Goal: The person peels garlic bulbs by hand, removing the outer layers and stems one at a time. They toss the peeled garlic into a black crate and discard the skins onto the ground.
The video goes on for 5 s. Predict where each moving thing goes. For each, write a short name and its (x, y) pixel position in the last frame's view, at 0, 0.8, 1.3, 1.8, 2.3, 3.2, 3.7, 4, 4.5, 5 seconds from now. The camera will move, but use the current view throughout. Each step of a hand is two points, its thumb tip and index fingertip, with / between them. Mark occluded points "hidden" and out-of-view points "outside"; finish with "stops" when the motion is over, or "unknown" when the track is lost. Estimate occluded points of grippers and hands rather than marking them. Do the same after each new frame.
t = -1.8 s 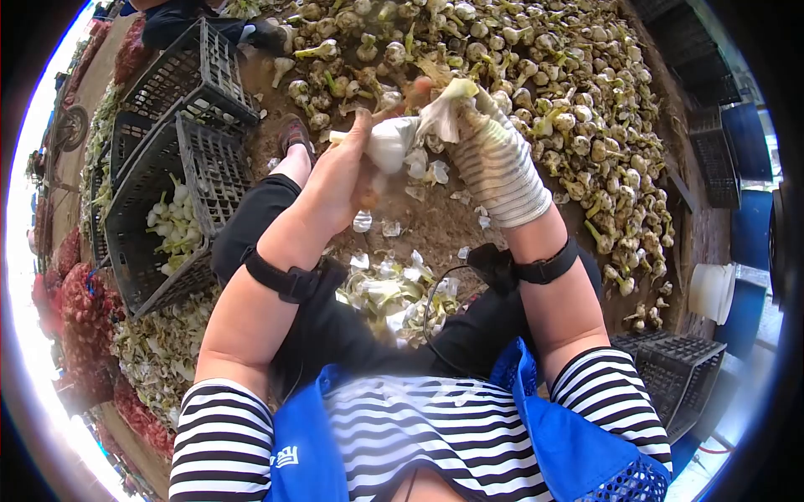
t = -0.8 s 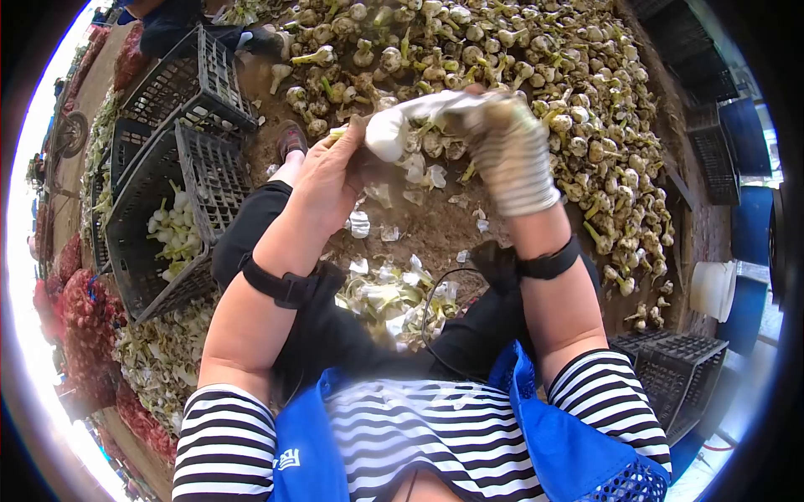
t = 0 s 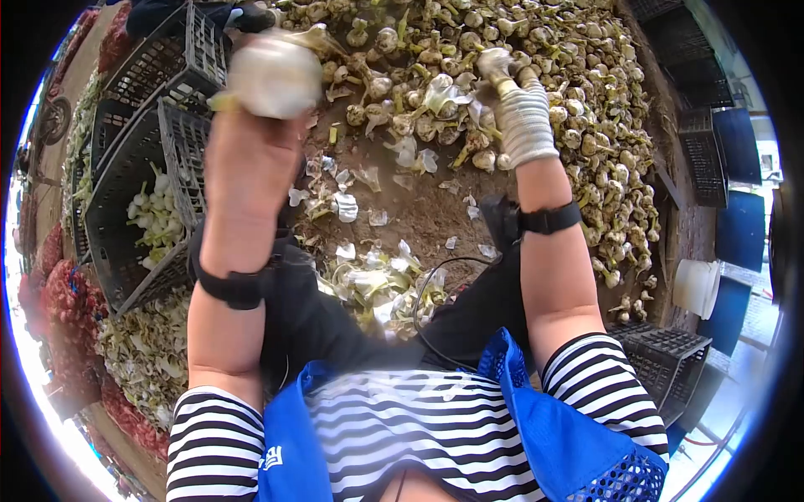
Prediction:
garlic bulb: hidden hidden (328, 113) (361, 120) (392, 131) (413, 115) (396, 136) (356, 118) (341, 108) (119, 113)
left hand: (230, 89)/(262, 58) (185, 71)/(258, 40) (341, 136)/(341, 91) (392, 153)/(372, 94) (404, 144)/(397, 111) (377, 96)/(415, 110) (378, 100)/(412, 115) (335, 90)/(377, 85) (308, 93)/(349, 86) (116, 131)/(169, 75)
right hand: (487, 68)/(494, 58) (376, 145)/(376, 127) (379, 99)/(376, 80) (438, 105)/(447, 55) (424, 143)/(409, 90) (444, 99)/(435, 88) (488, 86)/(464, 73) (444, 146)/(414, 142) (465, 81)/(454, 63) (351, 97)/(351, 93)

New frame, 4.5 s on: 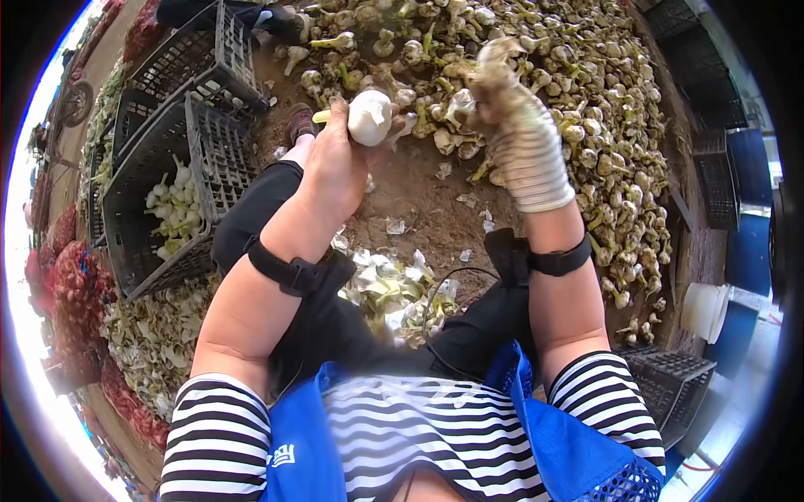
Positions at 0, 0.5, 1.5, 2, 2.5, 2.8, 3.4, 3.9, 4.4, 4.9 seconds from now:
garlic bulb: (369, 117) (153, 101) hidden hidden hidden hidden hidden hidden hidden hidden
garlic bulb: hidden (383, 99) (413, 124) (451, 157) (434, 163) (421, 149) (426, 164) (430, 146) (436, 147) (436, 152)
left hand: (339, 99)/(377, 96) (148, 118)/(204, 70) (428, 169)/(424, 126) (450, 181)/(448, 138) (441, 182)/(441, 143) (423, 174)/(424, 132) (444, 177)/(442, 163) (447, 175)/(435, 121) (449, 170)/(439, 126) (447, 186)/(440, 128)
right hand: (488, 99)/(479, 81) (377, 107)/(378, 103) (422, 132)/(415, 86) (465, 146)/(478, 92) (444, 150)/(443, 110) (460, 160)/(464, 107) (436, 190)/(429, 137) (460, 148)/(451, 144) (468, 146)/(452, 145) (461, 151)/(447, 143)

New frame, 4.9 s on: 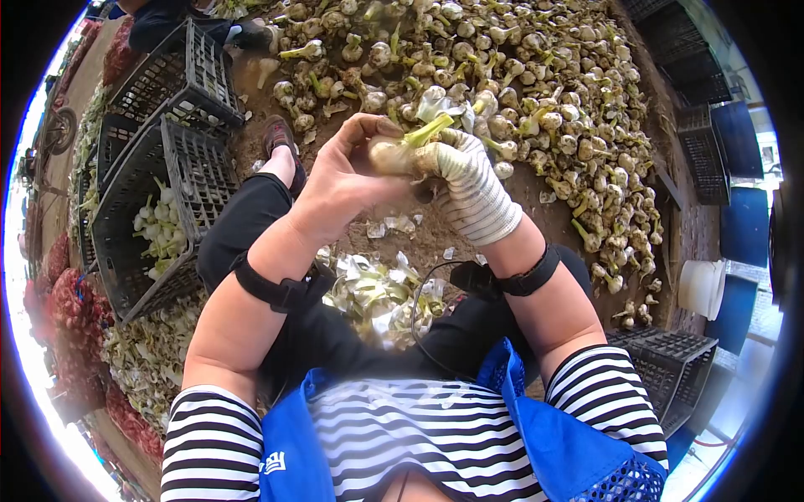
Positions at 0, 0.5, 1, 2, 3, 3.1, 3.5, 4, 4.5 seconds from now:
garlic bulb: (391, 154) (391, 158) (385, 129) (395, 140) (352, 112) (358, 117) (387, 129) (381, 130) (372, 120)
left hand: (405, 188)/(394, 130) (356, 138)/(396, 127) (359, 124)/(383, 97) (381, 142)/(387, 120) (310, 108)/(337, 100) (321, 110)/(348, 103) (353, 129)/(358, 93) (353, 118)/(377, 99) (343, 120)/(376, 116)
right hand: (415, 151)/(401, 144) (435, 163)/(408, 147) (436, 124)/(418, 120) (452, 110)/(421, 104) (475, 67)/(460, 65) (427, 109)/(433, 74) (427, 123)/(414, 119) (428, 115)/(424, 108) (419, 115)/(426, 100)

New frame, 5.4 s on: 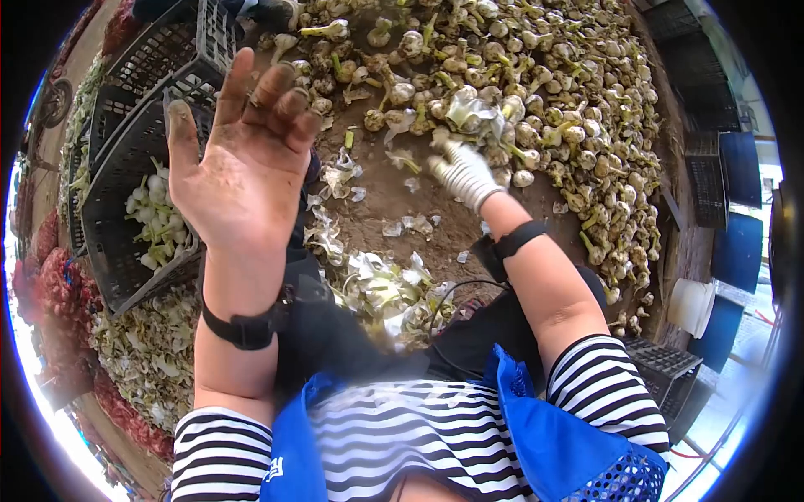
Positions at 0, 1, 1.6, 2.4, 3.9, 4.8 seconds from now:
garlic bulb: hidden (321, 154) outside (450, 415) (433, 111) (249, 23)
left hand: (176, 114)/(264, 51) (321, 177)/(350, 99) outside (373, 365)/(474, 236) (428, 97)/(442, 109) (243, 28)/(275, 9)
right hand: (434, 159)/(443, 145) (386, 131)/(368, 93) unknown

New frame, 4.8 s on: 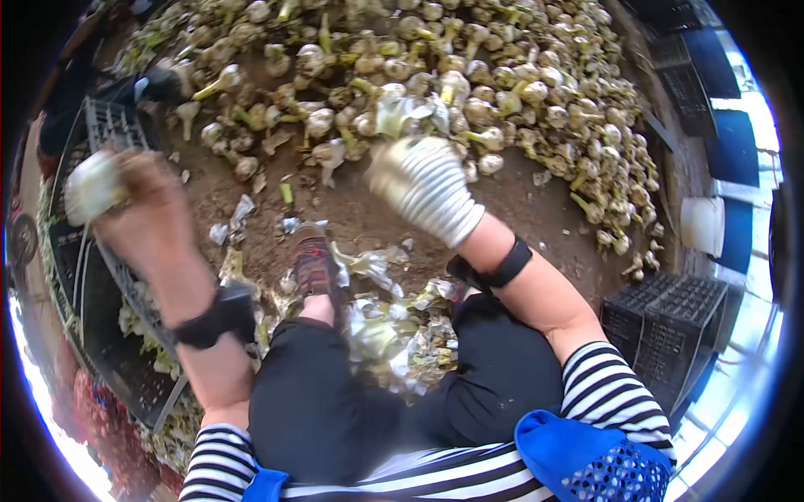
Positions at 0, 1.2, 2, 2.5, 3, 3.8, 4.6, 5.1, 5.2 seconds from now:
garlic bulb: hidden (329, 166) (339, 157) (342, 152) (336, 176) (323, 185) (300, 160) (319, 162) (244, 156)
left hand: (93, 198)/(111, 149) (361, 193)/(334, 141) (373, 171)/(336, 134) (336, 164)/(328, 144) (320, 177)/(338, 145) (300, 145)/(334, 154) (279, 147)/(309, 141) (309, 157)/(323, 148) (241, 151)/(257, 148)
right hand: (384, 174)/(388, 166) (382, 152)/(374, 91) (351, 122)/(343, 120) (373, 137)/(362, 136) (390, 138)/(398, 98) (391, 175)/(365, 166) (333, 185)/(328, 151) (356, 155)/(355, 160) (367, 183)/(365, 175)

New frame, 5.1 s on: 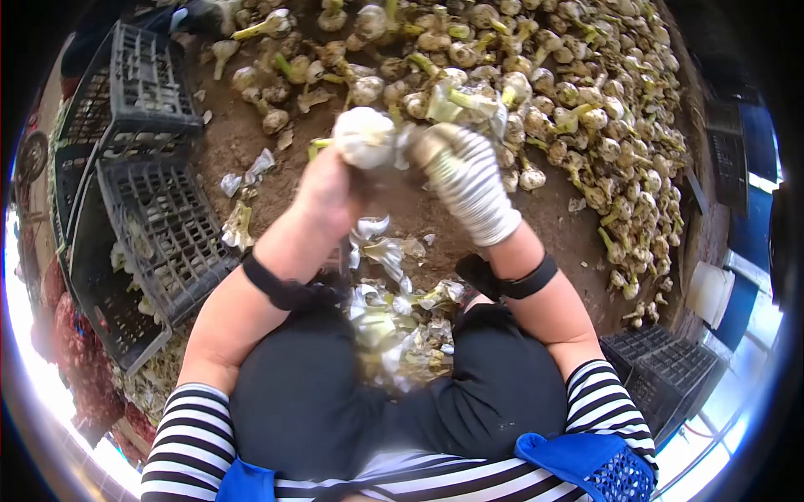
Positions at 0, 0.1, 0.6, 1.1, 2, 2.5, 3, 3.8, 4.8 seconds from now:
garlic bulb: (364, 137) (280, 112) hidden hidden hidden hidden hidden hidden hidden
garlic bulb: (533, 178) (533, 178) (523, 189) (405, 167) (385, 142) (390, 138) (394, 164) (328, 135) (264, 96)
left hand: (354, 129)/(372, 122) (278, 106)/(297, 107) (371, 123)/(388, 120) (422, 200)/(413, 137) (386, 130)/(400, 130) (380, 123)/(383, 119) (381, 157)/(381, 143) (326, 139)/(324, 114) (238, 96)/(259, 87)
right hand: (411, 142)/(408, 146) (413, 173)/(413, 164) (521, 166)/(528, 167) (415, 148)/(419, 100) (432, 143)/(454, 90) (433, 129)/(431, 111) (426, 137)/(415, 133) (365, 156)/(378, 138) (439, 111)/(425, 115)

